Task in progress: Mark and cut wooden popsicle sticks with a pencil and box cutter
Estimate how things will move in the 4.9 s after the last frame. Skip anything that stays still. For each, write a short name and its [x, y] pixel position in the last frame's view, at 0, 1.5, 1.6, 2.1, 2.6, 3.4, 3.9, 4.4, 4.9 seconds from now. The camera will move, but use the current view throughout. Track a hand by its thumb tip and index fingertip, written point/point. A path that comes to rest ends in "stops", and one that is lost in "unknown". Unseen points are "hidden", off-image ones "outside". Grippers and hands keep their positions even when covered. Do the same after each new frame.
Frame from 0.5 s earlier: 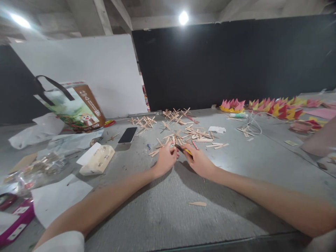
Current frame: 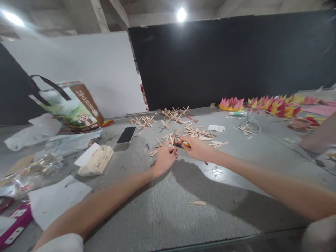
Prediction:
left hand: [177, 150]/[177, 145] [178, 145]/[177, 138] [173, 141]/[178, 140] [175, 142]/[182, 143] [177, 142]/[182, 143] [178, 143]/[184, 144] [179, 142]/[182, 143] [176, 140]/[178, 134] [178, 144]/[180, 135]
right hand: [184, 146]/[180, 148] [187, 150]/[184, 146] [187, 149]/[184, 145] [186, 151]/[181, 142] [186, 153]/[181, 145] [187, 152]/[181, 145] [186, 153]/[181, 146] [187, 144]/[183, 145] [188, 148]/[182, 144]

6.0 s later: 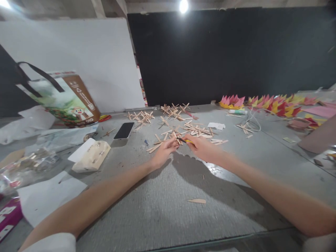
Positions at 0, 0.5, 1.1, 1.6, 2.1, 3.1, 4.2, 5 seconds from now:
yellow and black box cutter: [186, 141] [193, 131] [199, 122] [200, 129] [199, 131] [198, 133] [196, 140] [197, 139]
left hand: [180, 150]/[184, 137] [176, 156]/[180, 138] [174, 156]/[174, 153] [182, 155]/[181, 151] [189, 157]/[184, 153] [184, 148]/[176, 145] [179, 154]/[182, 152] [179, 157]/[188, 153]
right hand: [189, 143]/[182, 142] [197, 140]/[189, 135] [202, 127]/[200, 126] [201, 132]/[198, 131] [200, 134]/[197, 134] [200, 135]/[197, 135] [194, 150]/[197, 146] [197, 148]/[197, 144]

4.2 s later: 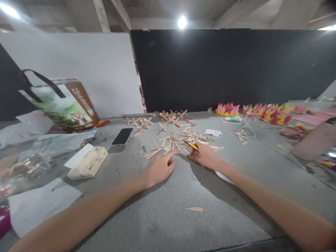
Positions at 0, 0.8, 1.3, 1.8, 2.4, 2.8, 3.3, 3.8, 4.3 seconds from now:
yellow and black box cutter: [193, 146] [194, 147] [192, 151] [199, 142] [198, 147] [207, 152] stops
red pencil: [200, 158] [200, 158] [200, 158] [200, 158] [200, 158] [198, 165] [191, 160] [199, 162] [206, 161]
wooden popsicle stick: [186, 151] [187, 155] [184, 168] [184, 166] [178, 166] [178, 168] [180, 168] [180, 168] [184, 163]
left hand: [176, 161]/[179, 159] [176, 163]/[185, 159] [179, 165]/[182, 163] [179, 163]/[176, 171] [173, 162]/[184, 158] [179, 164]/[183, 162] [185, 171]/[182, 162] [185, 171]/[181, 157] [184, 171]/[180, 155]
right hand: [191, 156]/[194, 153] [195, 155]/[194, 150] [189, 162]/[191, 155] [197, 142]/[200, 144] [195, 147]/[197, 146] [193, 157]/[188, 154] [194, 152]/[190, 149] [188, 153]/[185, 154] [185, 159]/[186, 160]

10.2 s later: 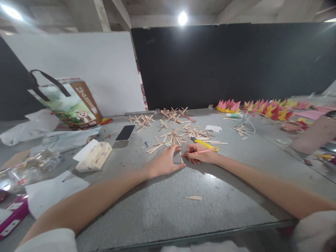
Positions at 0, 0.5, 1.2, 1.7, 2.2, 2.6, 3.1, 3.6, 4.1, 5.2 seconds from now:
right hand: [186, 157]/[188, 157] [186, 157]/[188, 156] [186, 158]/[189, 157] [186, 158]/[189, 157] [186, 156]/[188, 157] [186, 157]/[188, 157] [187, 158]/[189, 157] [186, 154]/[188, 154] [187, 150]/[187, 151] [204, 141]/[200, 137]

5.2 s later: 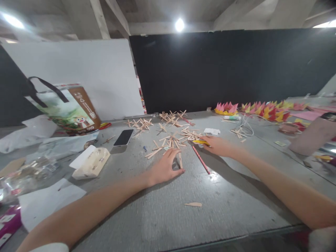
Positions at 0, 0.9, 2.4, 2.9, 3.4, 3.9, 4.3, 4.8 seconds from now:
yellow and black box cutter: [201, 142] [203, 145] [192, 161] [192, 161] [192, 161] [190, 162] [193, 163] [193, 163]
red pencil: [201, 160] [201, 160] [201, 160] [201, 160] [201, 160] [201, 160] [209, 162] [213, 160]
wooden popsicle stick: [180, 161] [187, 171] [182, 174] [182, 174] [182, 174] [181, 178] [185, 169] [181, 166]
left hand: [185, 172]/[184, 152] [186, 182]/[191, 156] [173, 165]/[180, 173] [173, 167]/[180, 173] [172, 167]/[180, 173] [173, 170]/[188, 177] [184, 174]/[186, 175] [176, 168]/[186, 158]

